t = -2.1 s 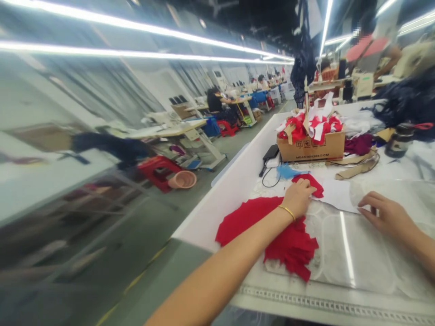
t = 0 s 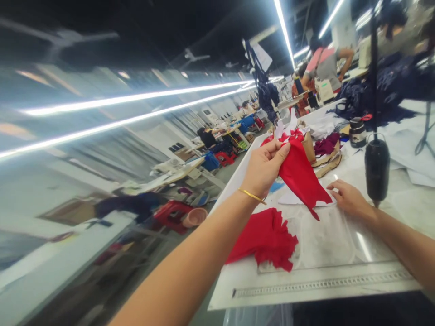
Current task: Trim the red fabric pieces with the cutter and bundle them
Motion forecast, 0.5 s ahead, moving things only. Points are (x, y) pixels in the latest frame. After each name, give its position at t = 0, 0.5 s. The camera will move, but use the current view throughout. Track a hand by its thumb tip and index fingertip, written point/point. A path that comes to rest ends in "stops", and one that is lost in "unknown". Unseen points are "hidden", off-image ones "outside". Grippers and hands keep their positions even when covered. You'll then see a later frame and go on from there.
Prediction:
small red fabric scrap: (300, 174) (319, 212)
left hand: (298, 144)/(287, 155) (330, 191)/(320, 200)
right hand: (331, 190)/(326, 190) (320, 200)/(318, 188)

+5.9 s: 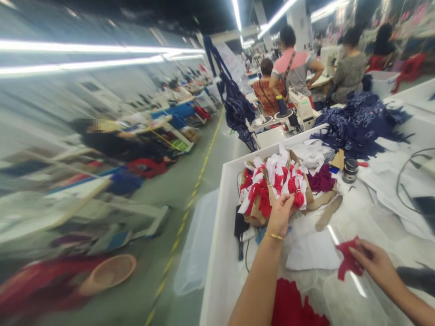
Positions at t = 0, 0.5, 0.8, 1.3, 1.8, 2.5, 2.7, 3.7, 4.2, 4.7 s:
small red fabric scrap: (349, 257) (321, 233) (320, 246) (325, 257) (326, 246) (321, 242) (314, 243) (281, 184) hidden hidden
red and white scrap bundle: (292, 190) (319, 259) (320, 267) (323, 257) (322, 252) (321, 249) (315, 244) (285, 178) (287, 185) (287, 185)
white paper pattern: (313, 251) (313, 251) (313, 251) (313, 251) (313, 251) (313, 251) (313, 251) (313, 251) (309, 250) (299, 281)
left hand: (296, 195)/(295, 200) (315, 256)/(310, 263) (312, 259)/(311, 265) (318, 267)/(312, 265) (314, 262)/(311, 259) (311, 255)/(306, 255) (305, 252)/(302, 252) (284, 183)/(281, 181) (307, 269)/(304, 252) (277, 286)/(283, 282)
right hand: (348, 246)/(349, 252) (325, 241)/(324, 244) (321, 262)/(320, 264) (320, 268)/(327, 271) (322, 261)/(333, 275) (321, 255)/(326, 254) (316, 263)/(322, 241) (335, 310)/(333, 316) (333, 268)/(325, 254) (322, 275)/(319, 269)

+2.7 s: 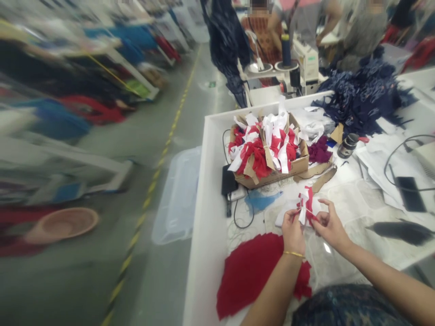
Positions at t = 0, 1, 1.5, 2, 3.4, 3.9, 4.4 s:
small red fabric scrap: (309, 205) (282, 144) hidden hidden hidden hidden hidden
red and white scrap bundle: (305, 207) (283, 141) (285, 149) stops
white paper pattern: (286, 213) (286, 213) (302, 212) (296, 232) (255, 275) stops
brown cardboard strip: (324, 179) (324, 179) (324, 179) (324, 179) (324, 179) (318, 189) (314, 189)
left hand: (300, 212)/(296, 212) (286, 144)/(283, 141) (296, 227)/(295, 214) (269, 238)/(275, 235) (267, 275)/(264, 261) unknown
right hand: (311, 221)/(316, 204) (319, 258)/(316, 262) (320, 227)/(314, 217) (314, 231)/(311, 226) (326, 174)/(325, 175) (331, 170)/(327, 171) (342, 170)/(344, 170)

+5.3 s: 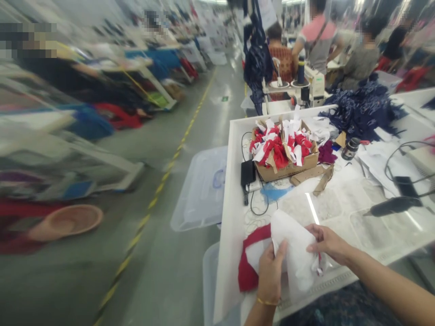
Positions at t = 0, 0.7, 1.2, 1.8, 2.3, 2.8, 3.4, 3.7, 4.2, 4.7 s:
stack of red fabric pieces: (257, 257) (257, 257) (257, 257) (257, 257) (272, 255) (267, 249) (276, 263) (277, 249) (280, 234) (282, 230)
white paper pattern: (258, 254) (258, 254) (258, 254) (258, 254) (271, 252) (271, 253) (283, 246) hidden hidden hidden
white paper pattern: (299, 252) (339, 218) (342, 224) (335, 211) (337, 216) stops
translucent paper sheet: (285, 231) (308, 220) (312, 186) (302, 194) stops
left hand: (286, 238)/(287, 236) (307, 219)/(300, 233) (307, 197)/(304, 192) (290, 278)/(280, 248) (283, 273)/(276, 250) (279, 270)/(274, 249) (278, 265)/(281, 242) (284, 250)/(286, 236) (288, 241)/(292, 236) (294, 239)/(294, 234)
right hand: (307, 252)/(303, 235) (341, 205)/(340, 210) (341, 217)/(341, 220) (335, 211)/(337, 202) (284, 275)/(274, 257) (295, 253)/(283, 248) (293, 245)/(288, 244) (291, 214)/(284, 208) (306, 248)/(302, 241) (307, 274)/(298, 268)

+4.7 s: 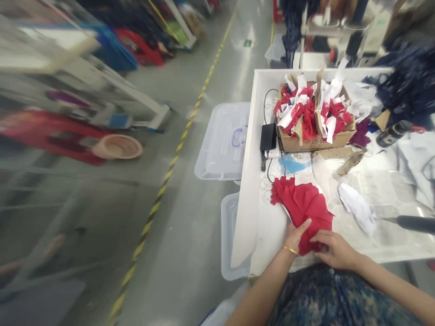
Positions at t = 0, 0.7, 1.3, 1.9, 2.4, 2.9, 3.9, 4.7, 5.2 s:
stack of red fabric pieces: (304, 210) (304, 216) (301, 216) (302, 216) (298, 215) (298, 212) (296, 215) (311, 219) (305, 221)
white paper pattern: (357, 207) (357, 207) (357, 207) (357, 207) (357, 207) (357, 207) (357, 207) (353, 204) (308, 226)
left hand: (310, 218)/(308, 212) (307, 232)/(308, 217) (300, 218)/(304, 213) unknown
right hand: (317, 253)/(310, 246) (321, 213)/(320, 215) (309, 212)/(309, 204) (301, 188)/(301, 189) (313, 223)/(316, 219) (307, 243)/(303, 235) (308, 220)/(305, 206) (359, 216)/(355, 216) (326, 229)/(318, 234)

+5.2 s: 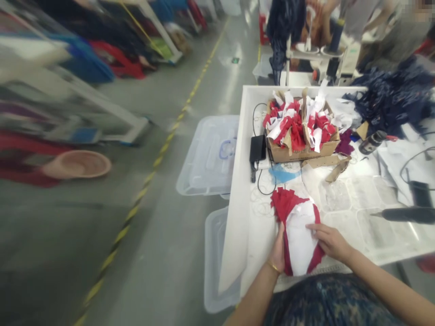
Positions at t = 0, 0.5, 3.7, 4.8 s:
stack of red fabric pieces: (297, 230) (296, 229) hidden (306, 211)
white paper pattern: (300, 235) (301, 237) hidden (305, 210)
left hand: (287, 223)/(304, 227) (304, 239)/(296, 223) unknown
right hand: (318, 237)/(311, 243) (301, 234)/(294, 226) unknown

